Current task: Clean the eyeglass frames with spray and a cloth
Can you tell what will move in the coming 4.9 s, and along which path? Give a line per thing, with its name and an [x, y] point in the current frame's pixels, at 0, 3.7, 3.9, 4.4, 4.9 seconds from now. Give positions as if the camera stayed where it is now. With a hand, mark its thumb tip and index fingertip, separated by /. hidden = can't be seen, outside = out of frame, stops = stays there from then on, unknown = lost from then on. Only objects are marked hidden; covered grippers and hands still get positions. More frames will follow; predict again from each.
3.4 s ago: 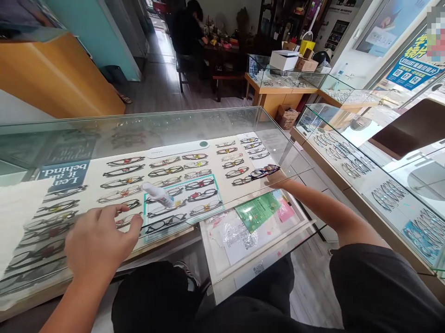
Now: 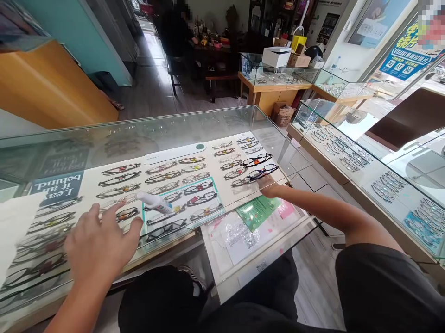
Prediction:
dark eyeglasses with yellow tag: hidden [244, 183] [249, 225] [244, 132] [240, 140]
right hand: [257, 196]/[252, 189] [247, 199]/[247, 196] [257, 231]/[257, 227] [250, 140]/[250, 139] [245, 142]/[245, 142]

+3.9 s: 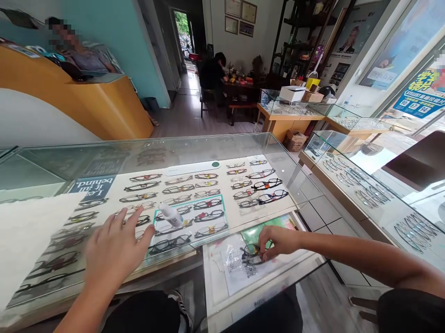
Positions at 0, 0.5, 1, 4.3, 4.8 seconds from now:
dark eyeglasses with yellow tag: [254, 253] [259, 157] [254, 163] stops
right hand: [262, 261]/[263, 256] [264, 165]/[264, 163] [259, 165]/[258, 165] unknown

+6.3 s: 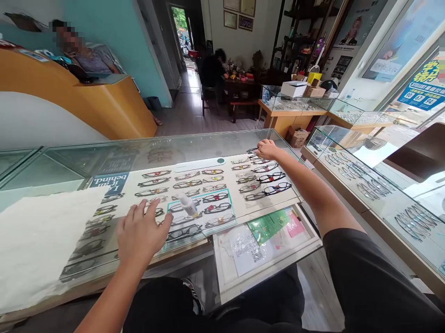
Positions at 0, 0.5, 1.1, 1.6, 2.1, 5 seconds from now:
small white spray bottle: [188, 205] [188, 205] [174, 204] [88, 224] hidden [95, 216]
plain black eyeglasses: hidden hidden [257, 199] hidden hidden [245, 195]
left hand: [169, 210]/[159, 201] [173, 213]/[164, 197] [172, 195]/[176, 193] [77, 217]/[83, 212] unknown
right hand: [255, 151]/[258, 153] [252, 166]/[253, 167] [261, 219]/[263, 214] unknown

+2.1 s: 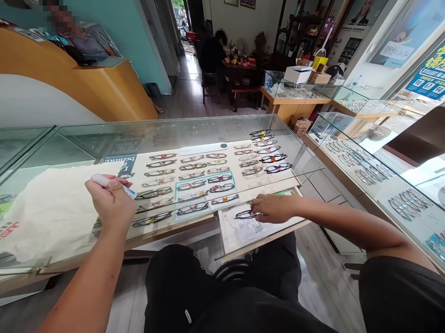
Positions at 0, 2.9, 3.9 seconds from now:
dark eyeglasses with orange-red tag: hidden [250, 184] [240, 156]

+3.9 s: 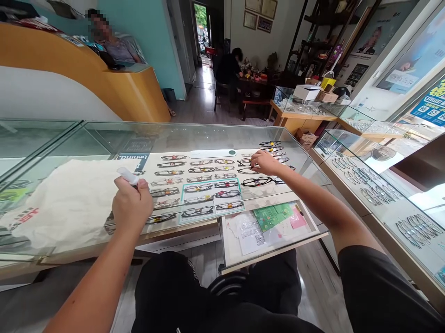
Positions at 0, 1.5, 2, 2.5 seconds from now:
small white spray bottle: [131, 178] [134, 181] [131, 183] [141, 181]
left hand: [143, 182]/[132, 178] [152, 177]/[139, 183] [152, 176]/[131, 182] [150, 181]/[139, 189]

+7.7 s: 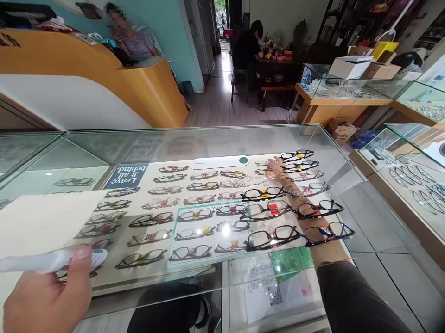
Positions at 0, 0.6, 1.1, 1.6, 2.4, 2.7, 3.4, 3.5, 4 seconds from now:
small white spray bottle: hidden [53, 261] [61, 260] [64, 256] [68, 256] [67, 256] [62, 255] [59, 254] [42, 278]
thin brown eyeglasses with tag: [267, 169] [271, 210] [276, 273] [247, 273] [249, 167] [248, 169] [251, 186] stops

